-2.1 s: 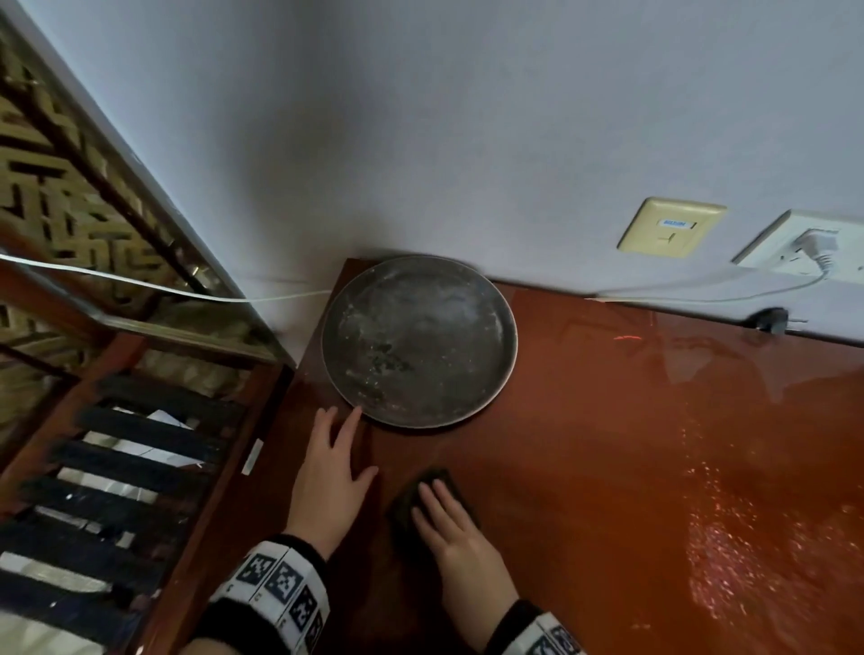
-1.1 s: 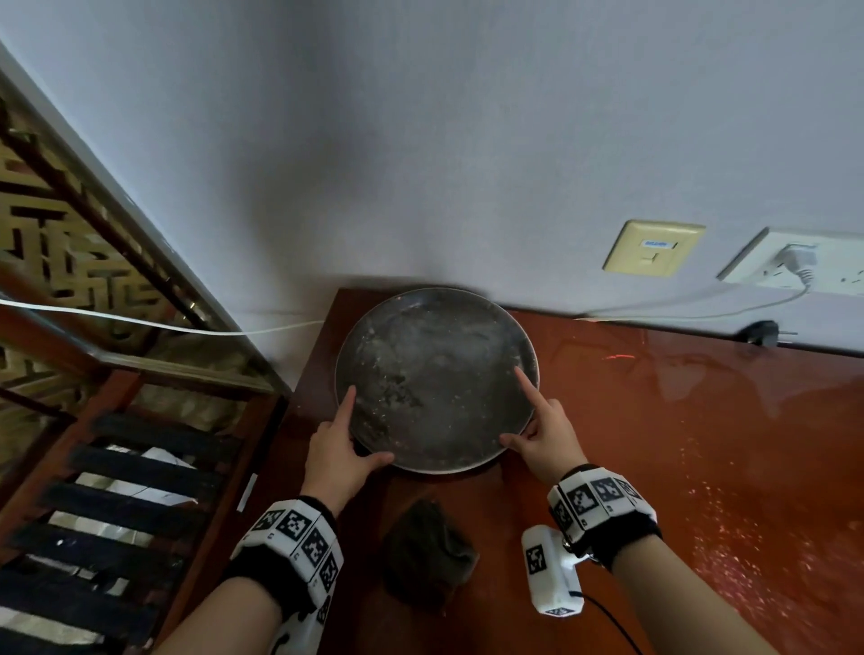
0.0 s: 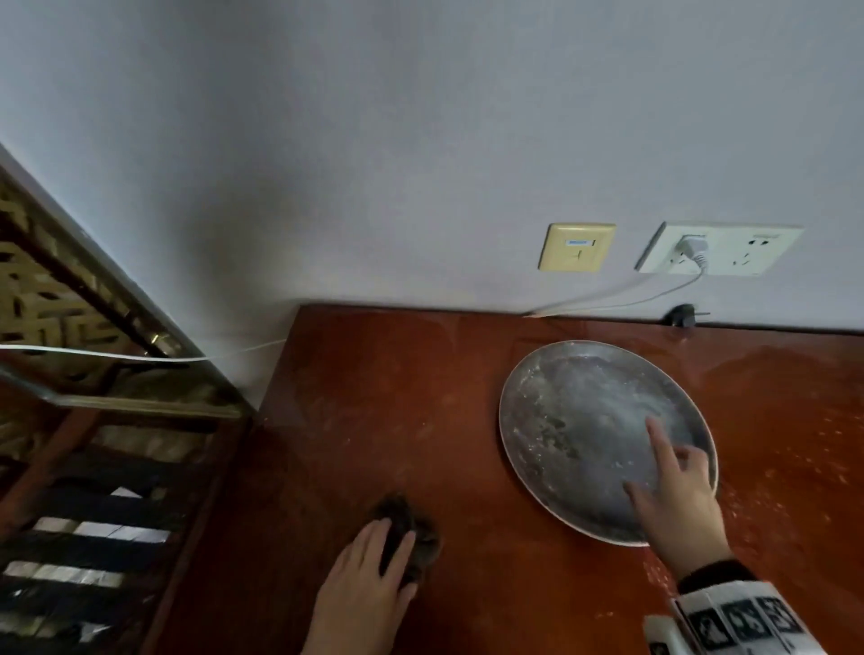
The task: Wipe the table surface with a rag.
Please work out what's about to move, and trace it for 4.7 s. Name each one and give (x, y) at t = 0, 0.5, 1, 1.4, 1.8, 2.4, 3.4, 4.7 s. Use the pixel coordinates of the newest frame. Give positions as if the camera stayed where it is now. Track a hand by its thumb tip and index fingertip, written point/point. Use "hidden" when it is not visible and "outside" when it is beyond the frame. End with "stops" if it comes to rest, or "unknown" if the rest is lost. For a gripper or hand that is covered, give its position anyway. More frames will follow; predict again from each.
dark gray rag: (406, 539) (396, 459) (425, 402) (391, 406) (332, 431) (310, 401) (281, 401) (324, 318)
left hand: (421, 570)/(424, 529) (375, 473)/(401, 436) (329, 477)/(319, 424) (319, 480)/(289, 418) (309, 487)/(267, 410) (305, 488)/(263, 405) (307, 464)/(257, 387) (324, 436)/(294, 377)
right hand: (621, 488)/(646, 416) (410, 547)/(388, 491) (433, 415)/(415, 380) (397, 413)/(375, 388) (346, 436)/(310, 417) (323, 410)/(289, 391) (288, 402)/(268, 390) (336, 322)/(317, 306)

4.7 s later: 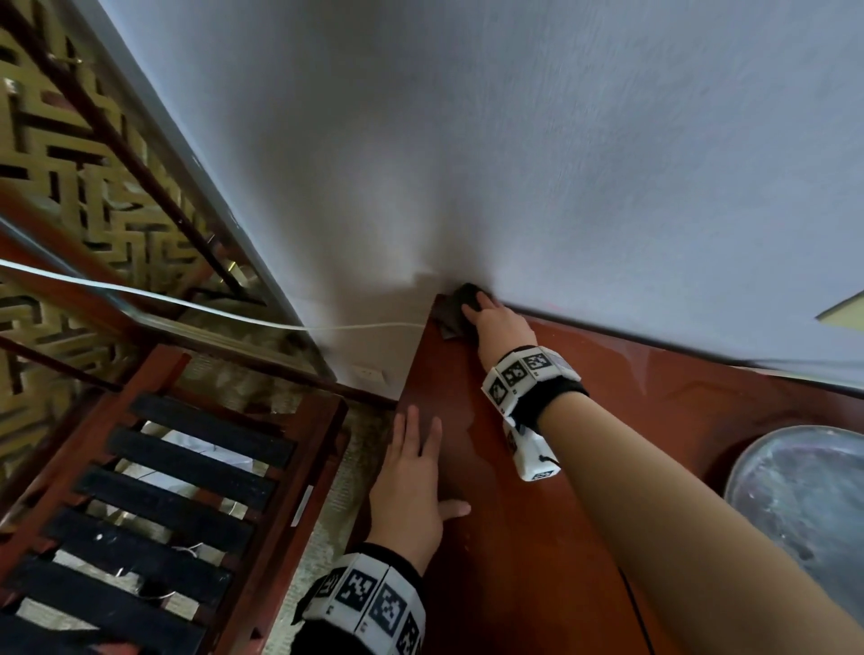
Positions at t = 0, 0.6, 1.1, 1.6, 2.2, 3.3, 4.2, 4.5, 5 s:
dark gray rag: (459, 312) (600, 347) (612, 360) (555, 459) (485, 418) (550, 532) outside (592, 645) outside
left hand: (470, 490)/(434, 399) (471, 490)/(434, 399) (472, 491)/(436, 402) (447, 610)/(460, 510) outside/(352, 547) outside/(425, 616) outside outside outside
right hand: (488, 329)/(461, 300) (607, 364)/(600, 350) (628, 386)/(610, 350) (594, 488)/(552, 428) (524, 441)/(483, 390) (596, 570)/(546, 503) outside outside/(575, 618) outside

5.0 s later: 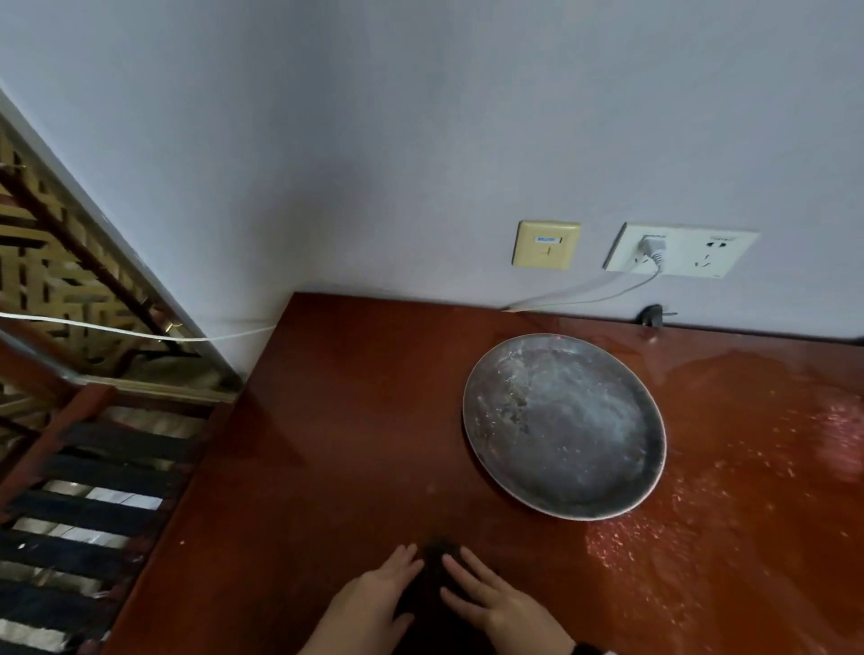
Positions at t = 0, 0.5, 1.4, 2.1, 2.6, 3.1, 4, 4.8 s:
round dark metal tray: (564, 425) (560, 427) (385, 361) stops
dark gray rag: (435, 574) hidden hidden hidden (478, 524) (525, 423) (580, 322) (496, 339)
left hand: (420, 594)/(436, 531) (509, 479)/(486, 409) (347, 442)/(321, 389) (382, 482)/(387, 429) (457, 570)/(466, 516) (498, 479)/(486, 418) (540, 417)/(520, 365) (535, 421)/(530, 379)
right hand: (474, 608)/(437, 593) (614, 498)/(656, 427) (444, 392)/(451, 326) unknown

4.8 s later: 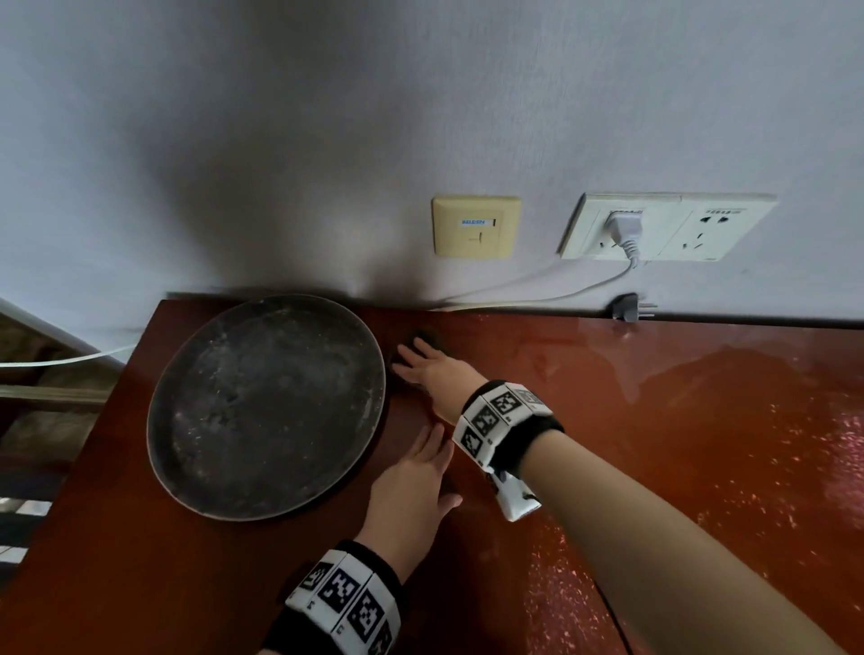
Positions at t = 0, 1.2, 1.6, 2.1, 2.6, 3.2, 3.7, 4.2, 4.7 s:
dark gray rag: (419, 357) (568, 327) (573, 354) (518, 416) (545, 425) (600, 454) (641, 515) (563, 619) outside
left hand: (464, 475)/(460, 413) (458, 486)/(466, 429) (460, 488)/(467, 428) (464, 486)/(468, 428) (461, 503)/(464, 435) (468, 604)/(467, 516) outside/(468, 602) outside/(405, 650) outside
right hand: (429, 387)/(386, 357) (575, 368)/(543, 322) (590, 389)/(556, 342) (550, 441)/(503, 403) (574, 459)/(530, 418) (621, 485)/(577, 434) (650, 550)/(613, 487) outside/(536, 588) outside

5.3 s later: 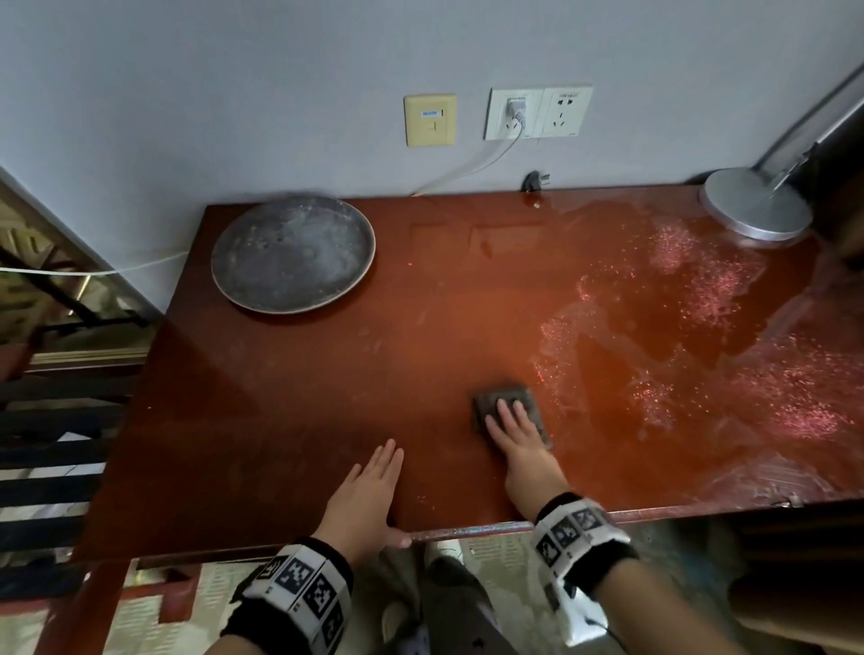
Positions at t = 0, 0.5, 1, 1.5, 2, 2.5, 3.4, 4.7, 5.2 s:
dark gray rag: (510, 415) (480, 464) (561, 475) (595, 464) (666, 429) (597, 389) (543, 396) (606, 281) (611, 261)
left hand: (416, 528)/(402, 432) (401, 523)/(399, 444) (380, 536)/(389, 463) (435, 501)/(441, 450) (520, 478)/(526, 435) (508, 453)/(509, 398) (490, 433)/(499, 394) (518, 343)/(498, 288) (531, 329)/(515, 280)
right hand: (518, 457)/(485, 399) (483, 539)/(448, 480) (567, 554)/(533, 477) (605, 507)/(582, 443) (686, 474)/(652, 412) (621, 408)/(577, 380) (574, 411)/(524, 391) (618, 309)/(587, 272) (625, 286)/(594, 255)

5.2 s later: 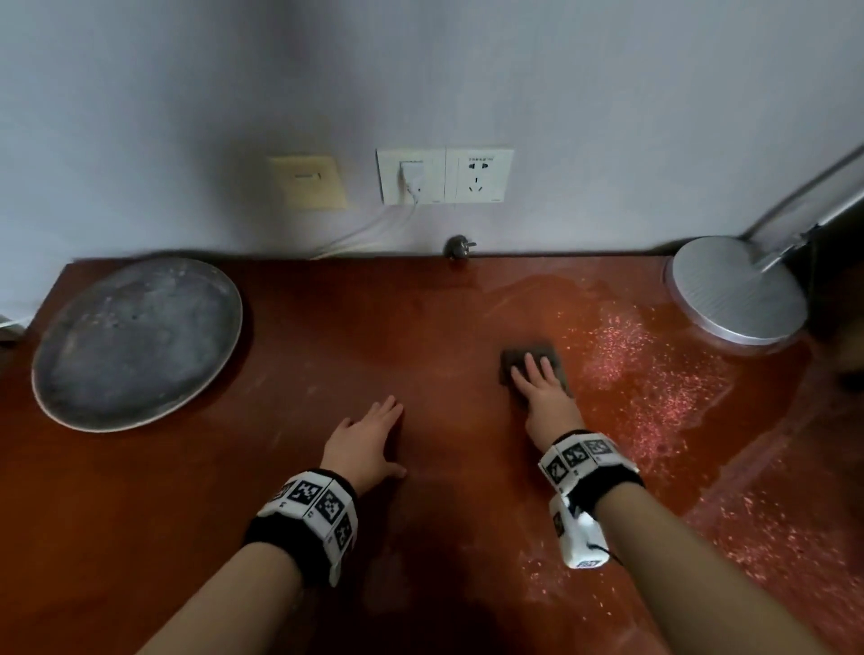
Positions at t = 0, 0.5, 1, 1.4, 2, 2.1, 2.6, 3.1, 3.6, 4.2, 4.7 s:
dark gray rag: (531, 369) (498, 348) (498, 299) (478, 274) (506, 274) (512, 270) (547, 268) (560, 268) (573, 294) (564, 321) (580, 405)
left hand: (408, 466)/(403, 392) (432, 432)/(416, 361) (455, 382)/(429, 323) (477, 341)/(456, 289) (508, 286)/(503, 265) (511, 278)/(509, 255) (543, 279)/(552, 256) (553, 277)/(569, 255) (555, 295)/(582, 277) (549, 326)/(572, 307) (559, 424)/(588, 424)
right hand: (543, 405)/(512, 357) (508, 376)/(479, 339) (503, 321)/(479, 291) (496, 303)/(463, 276) (567, 321)/(569, 271) (566, 324)/(571, 273) (581, 325)/(589, 266) (582, 326)/(591, 266) (586, 332)/(592, 268) (599, 341)/(604, 265) (608, 410)/(609, 324)

